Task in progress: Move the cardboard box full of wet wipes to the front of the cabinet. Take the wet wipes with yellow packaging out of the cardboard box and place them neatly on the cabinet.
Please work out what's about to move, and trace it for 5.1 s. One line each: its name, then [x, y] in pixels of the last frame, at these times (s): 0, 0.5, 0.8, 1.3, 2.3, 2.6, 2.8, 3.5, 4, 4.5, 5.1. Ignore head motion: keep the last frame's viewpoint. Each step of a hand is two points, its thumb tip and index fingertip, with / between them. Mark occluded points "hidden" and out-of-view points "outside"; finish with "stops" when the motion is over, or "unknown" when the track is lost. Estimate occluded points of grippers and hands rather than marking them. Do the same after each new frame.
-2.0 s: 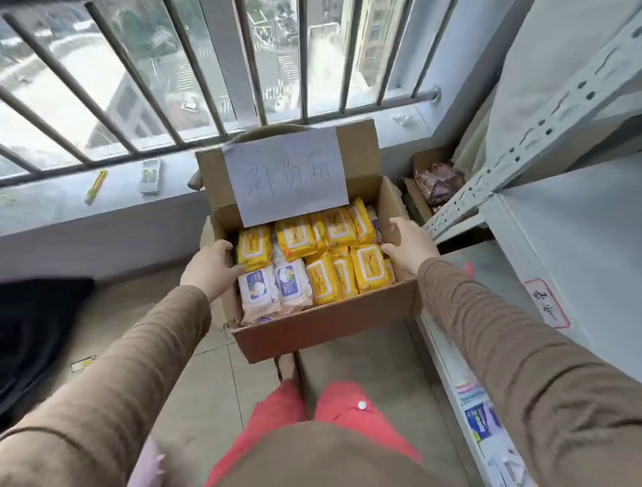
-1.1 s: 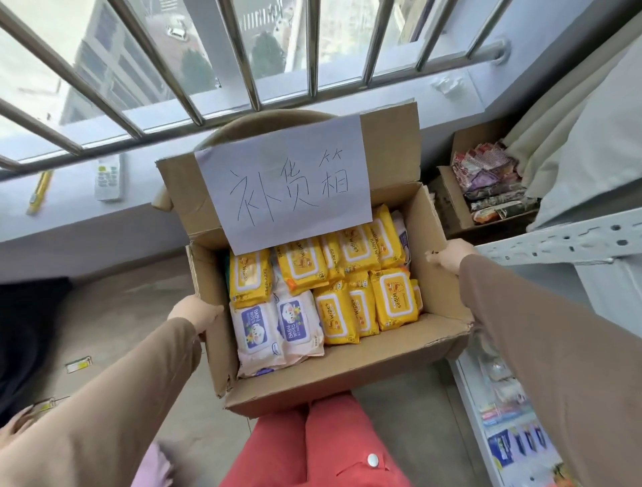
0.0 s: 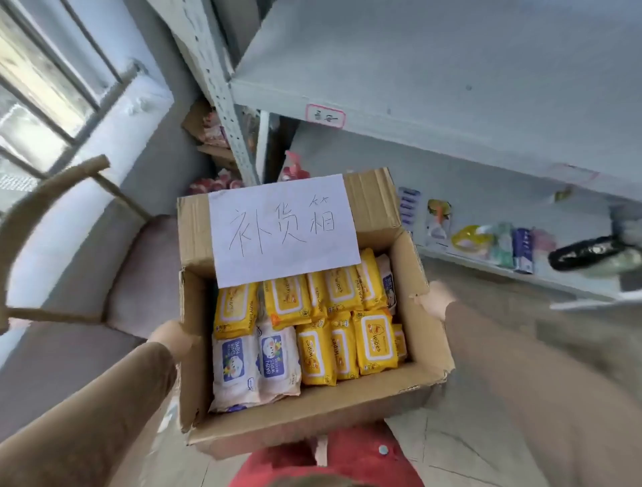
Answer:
cardboard box with paper sign: [306, 321] [450, 357] [552, 379] [599, 373] [573, 355] [571, 354] [578, 355] [582, 350] stops
yellow wet wipes pack: [235, 307] [461, 326] [561, 334] [613, 327] [580, 333] [577, 333] [585, 333] [573, 332] [592, 345] outside [555, 201]
yellow wet wipes pack: [287, 298] [497, 344] [608, 361] outside [612, 343] [608, 342] [615, 342] [611, 340] [635, 352] outside outside
pink wet wipes pack: [235, 367] [451, 386] [551, 387] [612, 369] [587, 373] stops
pink wet wipes pack: [277, 359] [476, 399] [586, 409] [641, 386] [610, 380] stops
yellow wet wipes pack: [316, 294] [507, 350] [619, 374] outside [617, 347] stops
yellow wet wipes pack: [315, 354] [516, 418] [640, 434] outside outside [640, 387] stops
yellow wet wipes pack: [342, 287] [545, 362] outside outside outside stops
yellow wet wipes pack: [343, 349] [524, 426] outside outside outside outside outside stops
right hand: [412, 297]/[426, 301] outside outside outside outside outside outside [607, 343]/[624, 341] [634, 353]/[630, 357] outside outside

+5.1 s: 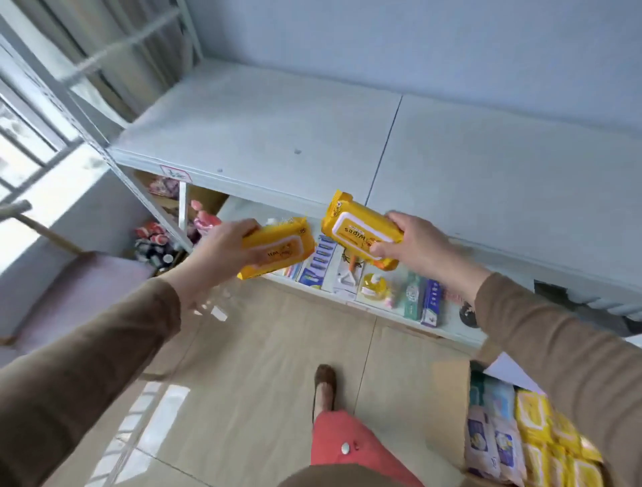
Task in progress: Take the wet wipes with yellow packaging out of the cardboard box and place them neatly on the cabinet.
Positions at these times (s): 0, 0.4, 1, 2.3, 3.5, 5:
yellow wet wipes pack: [275, 248] [232, 127] [219, 60] [227, 48] hidden hidden
yellow wet wipes pack: [361, 232] [307, 119] [272, 57] [269, 55] hidden hidden
left hand: [265, 258]/[260, 246] [222, 135]/[219, 125] [215, 64]/[211, 57] [223, 55]/[220, 35] [475, 262]/[491, 249] [477, 435]/[498, 431]
right hand: [370, 250]/[378, 235] [312, 130]/[321, 122] [276, 66]/[283, 62] [273, 65]/[293, 64] [530, 312]/[545, 304] [508, 458]/[522, 458]

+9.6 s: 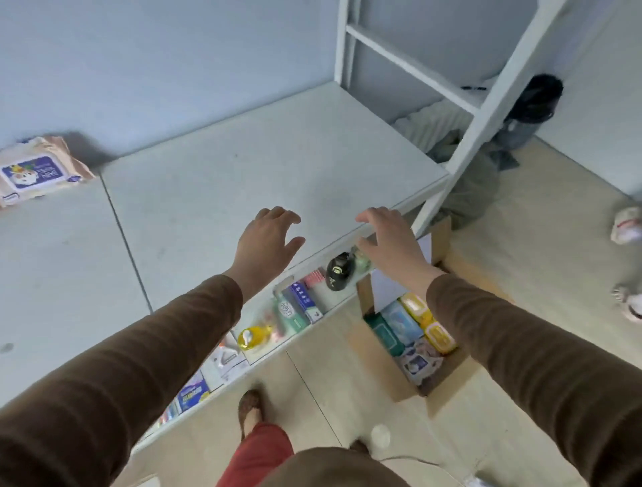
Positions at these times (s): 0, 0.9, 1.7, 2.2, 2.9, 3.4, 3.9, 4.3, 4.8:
yellow wet wipes pack: [415, 307] [415, 307] [421, 308] [429, 316] [310, 381] outside outside outside outside
yellow wet wipes pack: [440, 333] [440, 333] [438, 331] [459, 315] [364, 331] [96, 376] outside outside outside
left hand: [300, 236]/[297, 221] [430, 287]/[426, 278] [412, 304]/[422, 294] [417, 312]/[419, 312] [317, 387]/[290, 387] outside outside outside outside
right hand: [361, 237]/[360, 221] [477, 288]/[475, 281] [440, 343]/[449, 323] [466, 322]/[468, 317] [374, 339]/[366, 317] [104, 382]/[114, 355] outside outside outside

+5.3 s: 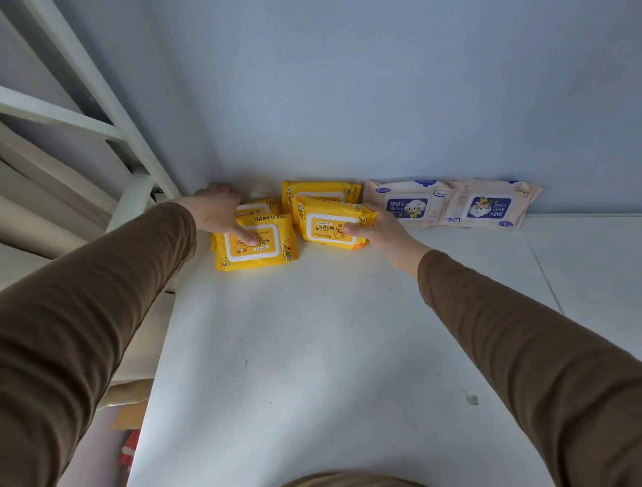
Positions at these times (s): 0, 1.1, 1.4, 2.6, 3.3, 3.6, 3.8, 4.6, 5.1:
yellow wet wipes pack: [256, 206] [257, 199] [243, 192] [254, 200] [247, 188] stops
yellow wet wipes pack: [255, 242] [254, 234] [257, 235] [253, 223] [248, 219] [248, 222] [246, 223] [350, 292] [350, 292]
yellow wet wipes pack: [334, 223] [327, 221] [327, 222] [327, 220] [325, 220] [320, 221] [321, 221] [348, 236] [348, 236]
left hand: [263, 245]/[240, 213] [254, 216]/[260, 186] [271, 242]/[266, 209] [254, 242]/[244, 203] [250, 226]/[243, 199] [253, 228]/[258, 199] [251, 229]/[252, 195] [624, 402]/[632, 371] outside
right hand: [344, 229]/[344, 214] [338, 221]/[342, 207] [337, 223]/[346, 205] [335, 222]/[345, 208] [339, 219]/[355, 207] [333, 217]/[349, 210] [336, 222]/[354, 208] outside outside

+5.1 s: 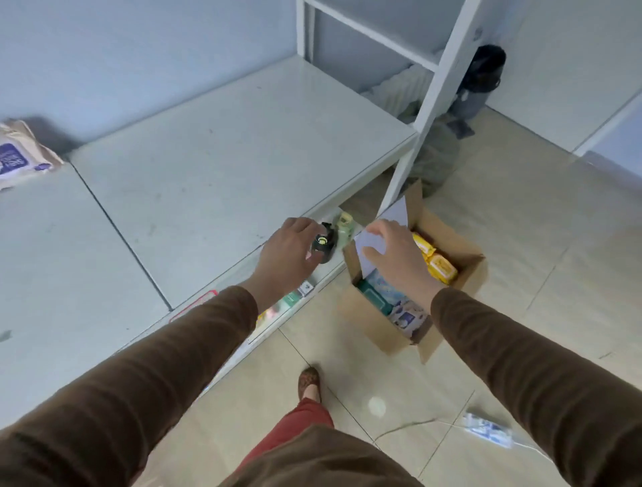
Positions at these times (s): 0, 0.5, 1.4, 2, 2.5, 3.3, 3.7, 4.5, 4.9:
yellow wet wipes pack: hidden [426, 227] [422, 248] [419, 261] [397, 253] [26, 386] outside outside outside
yellow wet wipes pack: hidden [442, 250] [426, 281] [428, 278] [426, 251] [133, 285] outside outside outside
left hand: [318, 251]/[323, 230] [401, 242]/[403, 231] [406, 253]/[411, 245] [413, 269]/[405, 265] [390, 265]/[380, 264] [34, 397]/[4, 389] outside outside outside
right hand: [366, 247]/[368, 231] [446, 244]/[449, 238] [436, 285]/[438, 280] [435, 286]/[438, 280] [438, 254]/[433, 245] [149, 282]/[138, 263] outside outside outside

